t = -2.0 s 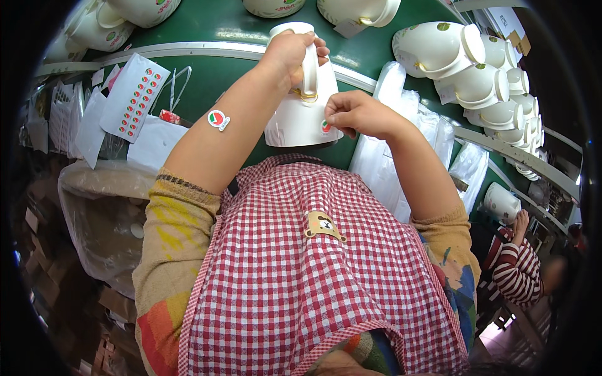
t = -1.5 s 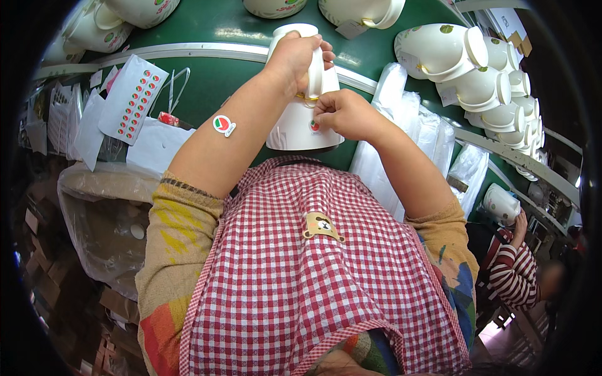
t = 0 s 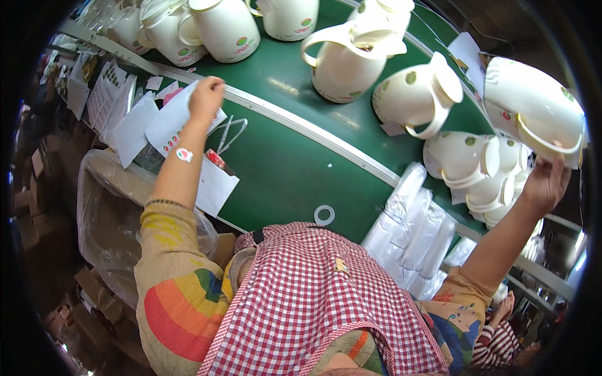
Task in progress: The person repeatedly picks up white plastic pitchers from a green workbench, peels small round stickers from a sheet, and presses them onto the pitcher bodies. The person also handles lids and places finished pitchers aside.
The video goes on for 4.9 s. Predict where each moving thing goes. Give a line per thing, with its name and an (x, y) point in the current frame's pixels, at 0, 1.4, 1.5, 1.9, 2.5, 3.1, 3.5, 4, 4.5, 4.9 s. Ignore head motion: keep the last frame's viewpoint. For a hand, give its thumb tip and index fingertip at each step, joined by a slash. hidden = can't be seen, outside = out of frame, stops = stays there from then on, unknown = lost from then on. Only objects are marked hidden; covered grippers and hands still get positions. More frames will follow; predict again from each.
white plastic pitcher: (532, 107) (491, 137) (491, 137) (491, 137) hidden hidden hidden hidden hidden hidden
white plastic pitcher: (414, 98) (414, 98) (414, 98) (414, 98) (414, 98) (423, 101) (412, 144) (398, 169) stops
small round red-green sticker: hidden hidden hidden (203, 68) (389, 190) (420, 202) (388, 201) (373, 203) (369, 202) (379, 201)
left hand: (221, 86)/(220, 84) (196, 75)/(189, 75) (197, 75)/(192, 74) (200, 71)/(198, 72) (382, 189)/(386, 183) (428, 131)/(428, 133) (421, 155)/(422, 159) (416, 171)/(416, 176) (419, 168)/(420, 172) (422, 170)/(421, 174)
right hand: (561, 159)/(564, 146) (502, 139)/(500, 138) (500, 151)/(497, 148) (465, 167)/(462, 165) (392, 198)/(392, 195) (420, 210)/(418, 209) (390, 210)/(390, 206) (375, 209)/(371, 209) (372, 208)/(369, 207) (381, 207)/(377, 207)

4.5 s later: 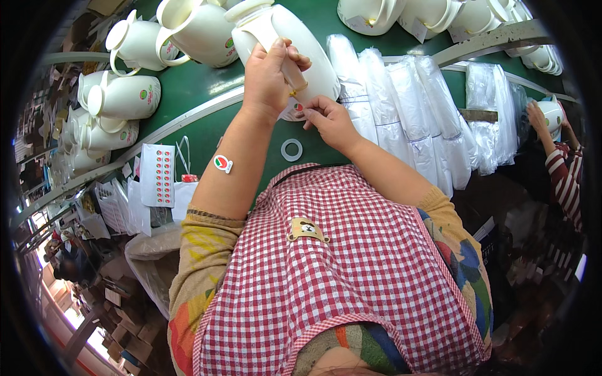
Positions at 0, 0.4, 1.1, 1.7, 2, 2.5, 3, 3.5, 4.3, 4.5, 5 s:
white plastic pitcher: (285, 58) (283, 57) (284, 56) (283, 54) (284, 54) (284, 54) (284, 54) (288, 58) (288, 93) (288, 92) (279, 89)
small round red-green sticker: (298, 108) (308, 99) (306, 102) (313, 92) (308, 96) (309, 96) (306, 101) (302, 109) hidden hidden hidden
left hand: (279, 41)/(287, 43) (281, 40)/(288, 43) (282, 37)/(289, 40) (283, 35)/(289, 38) (283, 35)/(290, 37) (287, 35)/(293, 38) (287, 37)/(294, 39) (293, 43)/(299, 48) (302, 118)/(312, 121) (311, 120)/(317, 122) (284, 97)/(294, 102)
right hand: (306, 111)/(304, 113) (314, 103)/(312, 106) (312, 106)/(310, 108) (319, 96)/(318, 99) (316, 101)/(315, 103) (313, 100)/(314, 103) (308, 103)/(330, 106) (324, 117)/(342, 112) (326, 91)/(303, 47) (326, 85)/(308, 45) (314, 76)/(298, 42)

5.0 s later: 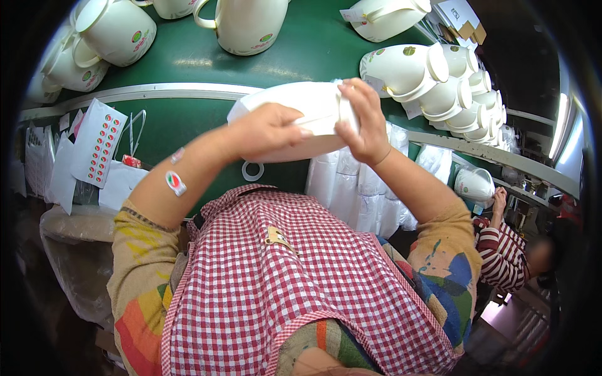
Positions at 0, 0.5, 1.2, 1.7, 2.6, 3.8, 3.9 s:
white plastic pitcher: (293, 118) (296, 120) (305, 107) (351, 38) (335, 38) stops
left hand: (307, 134)/(305, 139) (312, 148)/(299, 152) (323, 124)/(314, 120) (209, 6)/outside (257, 23)/(260, 36) (275, 27)/(278, 35) (274, 26)/(277, 35)
right hand: (336, 126)/(341, 89) (339, 132)/(339, 90) (346, 101)/(352, 71) (371, 29)/(371, 4) (275, 11)/outside (287, 12)/outside (285, 11)/outside

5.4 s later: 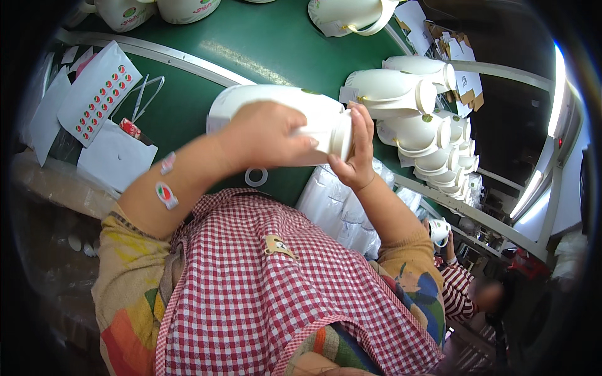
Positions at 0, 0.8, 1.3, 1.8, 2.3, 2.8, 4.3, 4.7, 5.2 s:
white plastic pitcher: (280, 124) (288, 110) (279, 117) (285, 106) (291, 124) (283, 122) (282, 124) (275, 121) (275, 120)
small round red-green sticker: hidden hidden hidden hidden hidden hidden (326, 166) (301, 169) (280, 153)
left hand: (308, 142)/(292, 137) (314, 126)/(298, 118) (289, 115)/(275, 109) (300, 104)/(286, 106) (305, 144)/(301, 143) (317, 153)/(310, 141) (320, 80)/(321, 81) (309, 75)/(307, 79) (310, 74)/(308, 75)
right hand: (328, 152)/(352, 107) (336, 128)/(355, 91) (321, 159)/(321, 128) (328, 114)/(332, 68) (340, 145)/(351, 93) (328, 106)/(334, 78) (336, 162)/(333, 161) (300, 169)/(297, 171) (286, 150)/(283, 149)

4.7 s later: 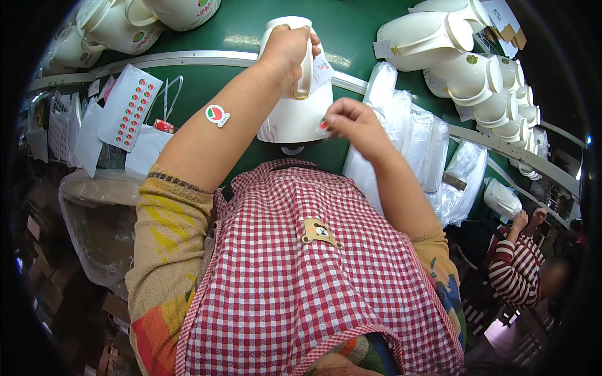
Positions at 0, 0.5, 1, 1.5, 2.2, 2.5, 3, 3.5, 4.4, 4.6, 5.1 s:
white plastic pitcher: (294, 85) (295, 82) (298, 81) (297, 79) outside outside outside outside stops
white plastic pitcher: outside outside outside outside outside hidden hidden (283, 60) (269, 80) (274, 74) (278, 84)
small round red-green sticker: (324, 125) (304, 114) (304, 111) (292, 112) hidden hidden hidden hidden hidden hidden hidden
left hand: (310, 30)/(310, 34) (311, 28)/(312, 30) (316, 31)/(316, 34) (306, 38)/(310, 38) (363, 5)/(364, 0) (420, 4)/(421, 1) (399, 20)/outside (276, 104)/(279, 104) (293, 115)/(293, 116) (281, 105)/(282, 105) (266, 116)/(267, 117)
right hand: (322, 125)/(321, 128) (308, 109)/(307, 110) (307, 108)/(319, 103) (324, 103)/(349, 59) outside unknown

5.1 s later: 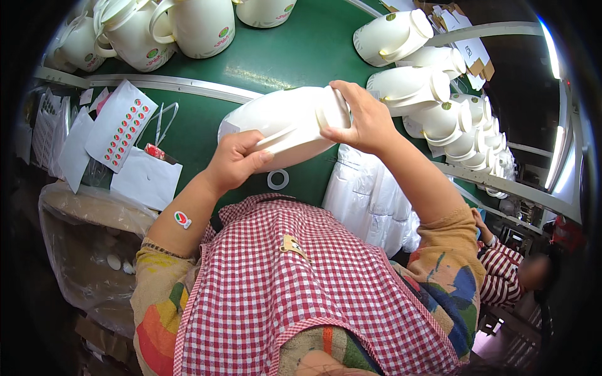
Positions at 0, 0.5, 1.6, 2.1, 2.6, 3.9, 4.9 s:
sheet of round stickers: (121, 125) (121, 125) (121, 125) (121, 125) (121, 125) (119, 124) (214, 161)
small round red-green sticker: hidden hidden (313, 155) (295, 152) (295, 150) hidden hidden
left hand: (268, 154)/(267, 155) (319, 133)/(307, 132) (305, 80)/(307, 81) (308, 89)/(310, 90) (308, 90)/(310, 91) (129, 114)/(120, 112) (159, 169)/(159, 144)
right hand: (324, 131)/(331, 84) (325, 74)/(331, 59) (319, 149)/(316, 148) (299, 147)/(299, 148) (298, 148)/(308, 133) (319, 170)/(317, 153) (269, 176)/(272, 133)

